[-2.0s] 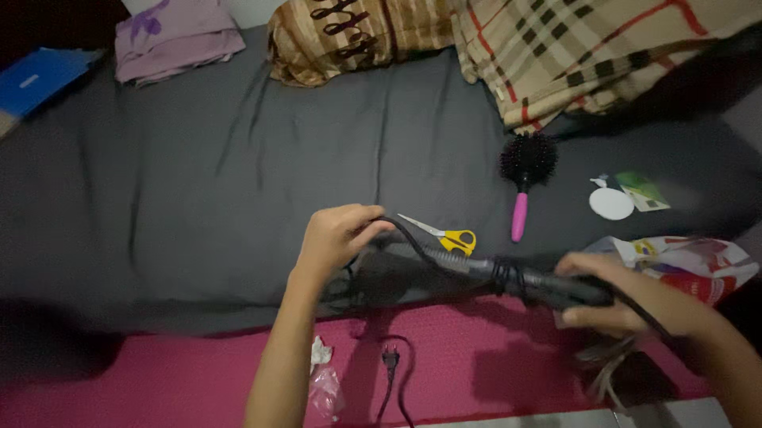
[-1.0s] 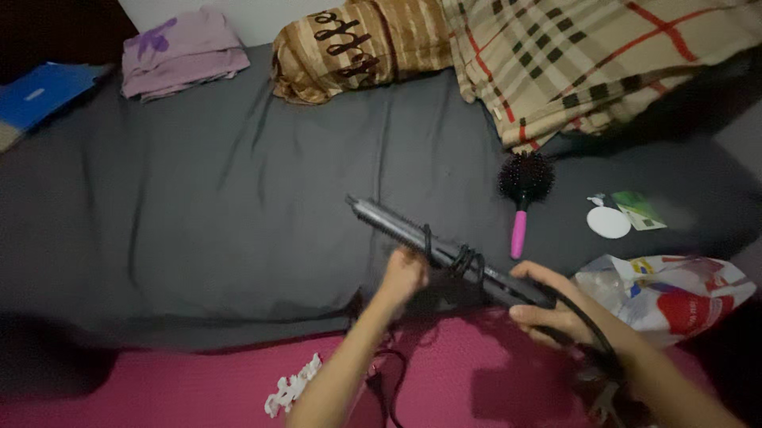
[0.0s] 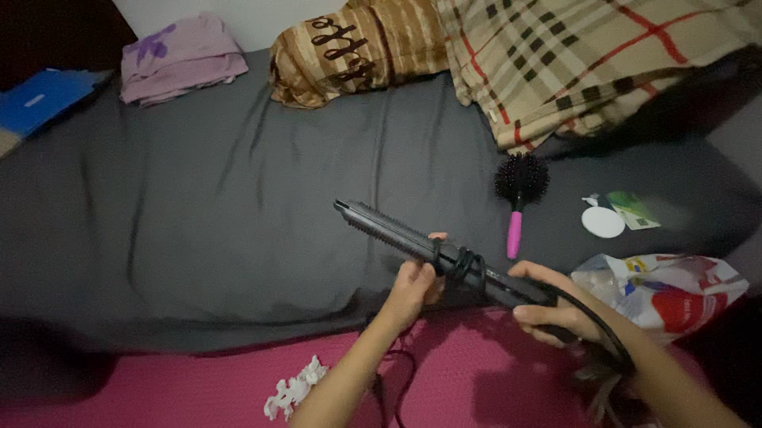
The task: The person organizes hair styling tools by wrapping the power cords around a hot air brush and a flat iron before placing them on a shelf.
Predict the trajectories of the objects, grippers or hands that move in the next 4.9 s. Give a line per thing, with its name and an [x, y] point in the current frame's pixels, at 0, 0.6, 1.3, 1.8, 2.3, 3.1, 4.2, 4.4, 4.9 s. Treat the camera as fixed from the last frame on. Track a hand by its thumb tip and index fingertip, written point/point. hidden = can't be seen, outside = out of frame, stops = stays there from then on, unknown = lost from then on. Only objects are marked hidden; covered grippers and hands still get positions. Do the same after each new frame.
black hot air brush with power cord: [462, 265] [463, 270] [474, 251] [464, 299] [477, 347] [479, 272] [478, 359] [472, 320] [458, 257]
left hand: [432, 264]/[443, 240] [441, 271]/[428, 297] [434, 257]/[428, 255] [433, 309]/[431, 290] [394, 309]/[397, 301] [443, 273]/[454, 238] [393, 303]/[401, 300] [419, 282]/[432, 269] [457, 244]/[469, 231]
right hand: [514, 312]/[504, 290] [507, 314]/[504, 295] [509, 297]/[518, 271] [511, 339]/[504, 303] [554, 378]/[536, 355] [538, 319]/[523, 305] [568, 389]/[542, 362] [552, 360]/[517, 339] [506, 311]/[494, 295]

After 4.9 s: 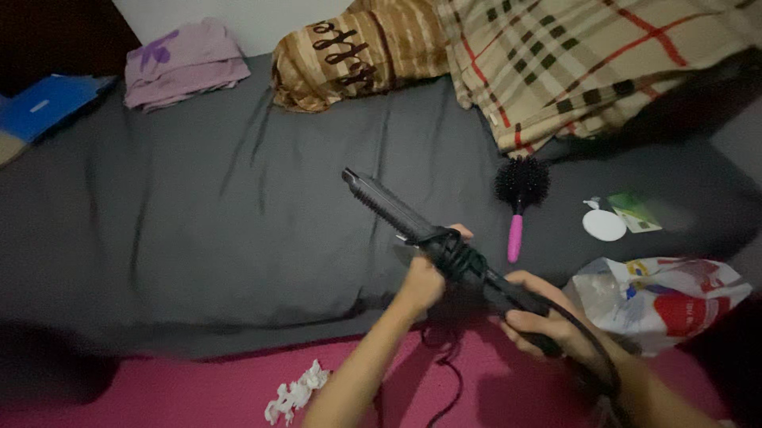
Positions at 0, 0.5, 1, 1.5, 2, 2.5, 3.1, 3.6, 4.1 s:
black hot air brush with power cord: [458, 259] [456, 238] [438, 230] [429, 240] [464, 237] [475, 263] [479, 283] [488, 284] [474, 276]
left hand: [458, 246]/[470, 233] [416, 212]/[433, 198] [409, 215]/[427, 205] [415, 216]/[416, 232] [447, 237]/[438, 245] [449, 278]/[442, 267] [448, 296]/[450, 264] [457, 288]/[452, 272] [434, 283]/[431, 274]
right hand: [507, 312]/[495, 296] [498, 294]/[493, 277] [464, 283]/[463, 256] [453, 285]/[455, 243] [472, 264]/[468, 230] [507, 277]/[488, 246] [487, 311]/[486, 285] [495, 321]/[475, 298] [484, 295]/[484, 264]

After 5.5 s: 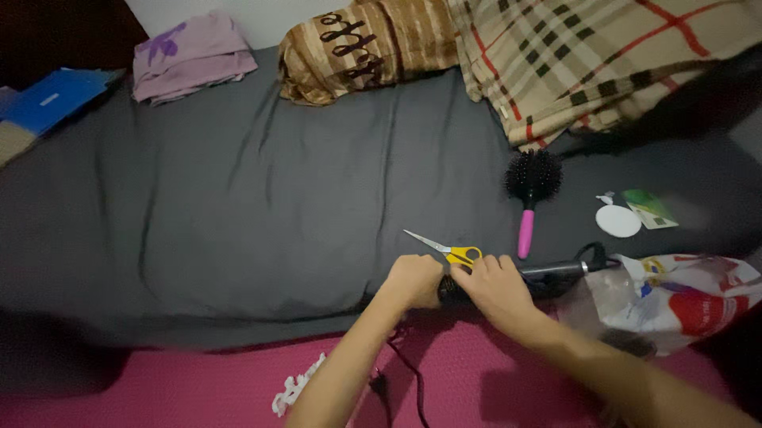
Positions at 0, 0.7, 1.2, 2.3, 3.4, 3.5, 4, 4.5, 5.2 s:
black hot air brush with power cord: [482, 285] [488, 314] [486, 325] [492, 284] [504, 246] [502, 245] [521, 237] [510, 300] [499, 268]
left hand: [432, 298]/[429, 285] [447, 323]/[443, 304] [450, 329]/[446, 312] [453, 287]/[449, 274] [468, 246]/[471, 259] [469, 244]/[472, 234] [473, 270]/[464, 267] [454, 283]/[435, 276] [440, 256]/[459, 223]
right hand: [473, 283]/[459, 267] [499, 339]/[482, 319] [499, 347]/[478, 307] [499, 284]/[488, 270] [512, 265]/[509, 228] [509, 265]/[507, 227] [532, 253]/[528, 219] [528, 312]/[494, 275] [500, 302]/[491, 273]

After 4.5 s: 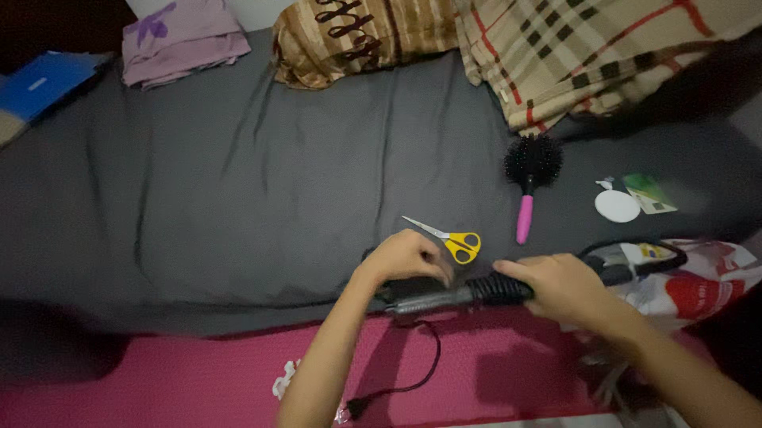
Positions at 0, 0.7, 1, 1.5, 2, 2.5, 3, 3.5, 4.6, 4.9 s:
black hot air brush with power cord: [507, 288] [497, 256] [491, 270] [498, 256] [499, 260] [484, 265] [482, 270] [495, 256] [478, 264] [478, 261]
left hand: [452, 270]/[432, 263] [438, 243]/[457, 210] [452, 244]/[461, 228] [463, 249]/[463, 264] [462, 242]/[471, 241] [473, 258]/[462, 231] [449, 236]/[455, 240] [465, 238]/[465, 262] [434, 223]/[439, 241] [434, 224]/[436, 240]
right hand: [526, 299]/[492, 262] [497, 289]/[489, 260] [489, 305]/[478, 273] [514, 280]/[505, 242] [514, 279]/[496, 234] [481, 288]/[474, 258] [488, 296]/[484, 243] [506, 279]/[497, 236] [488, 287]/[491, 256] [485, 283]/[482, 246]

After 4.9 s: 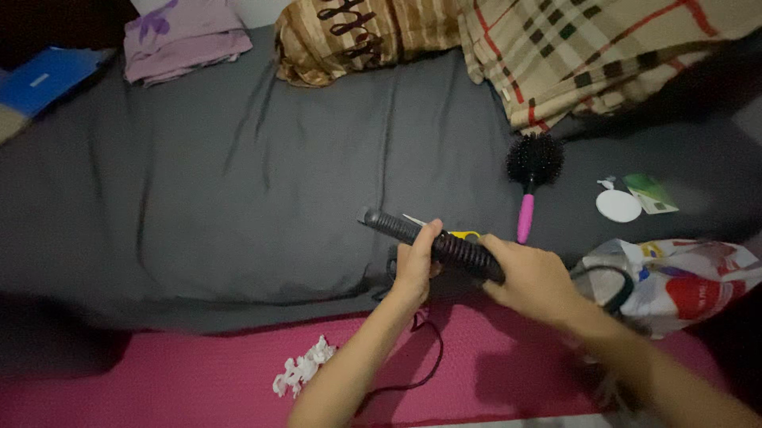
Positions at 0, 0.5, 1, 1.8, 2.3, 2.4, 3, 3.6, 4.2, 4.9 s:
black hot air brush with power cord: [480, 259] [484, 259] [489, 259] [494, 257] [494, 275] [492, 256] [490, 242] [480, 248] [491, 241] [488, 247]
left hand: [435, 222]/[438, 238] [445, 218]/[453, 230] [457, 229]/[473, 214] [465, 228]/[471, 231] [449, 227]/[455, 233] [447, 213]/[449, 233] [461, 231]/[460, 222] [439, 216]/[447, 213] [443, 216]/[453, 228] [441, 217]/[462, 218]
right hand: [487, 282]/[484, 244] [484, 285]/[482, 248] [481, 292]/[475, 258] [490, 284]/[486, 237] [489, 320]/[474, 283] [495, 291]/[488, 249] [514, 259]/[497, 219] [502, 265]/[488, 225] [506, 261]/[497, 218] [497, 274]/[495, 232]

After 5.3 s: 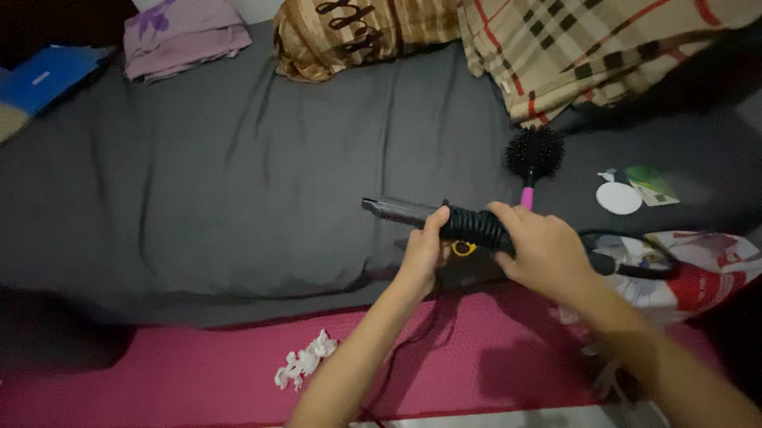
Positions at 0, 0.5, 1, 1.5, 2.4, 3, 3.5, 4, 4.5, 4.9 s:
black hot air brush with power cord: [488, 232] [492, 236] [480, 240] [487, 238] [480, 269] [492, 253] [499, 248] [498, 265] [501, 229] [498, 274]
left hand: [443, 210]/[452, 235] [448, 222]/[451, 212] [433, 215]/[439, 210] [443, 215]/[439, 235] [444, 226]/[455, 226] [448, 222]/[448, 207] [462, 225]/[470, 215] [461, 221]/[464, 218] [458, 212]/[457, 221] [460, 236]/[469, 230]
right hand: [500, 255]/[494, 209] [512, 267]/[504, 222] [485, 264]/[487, 223] [498, 263]/[494, 217] [466, 298]/[459, 250] [493, 282]/[492, 229] [502, 275]/[506, 224] [493, 309]/[469, 261] [520, 250]/[517, 207] [498, 316]/[468, 279]

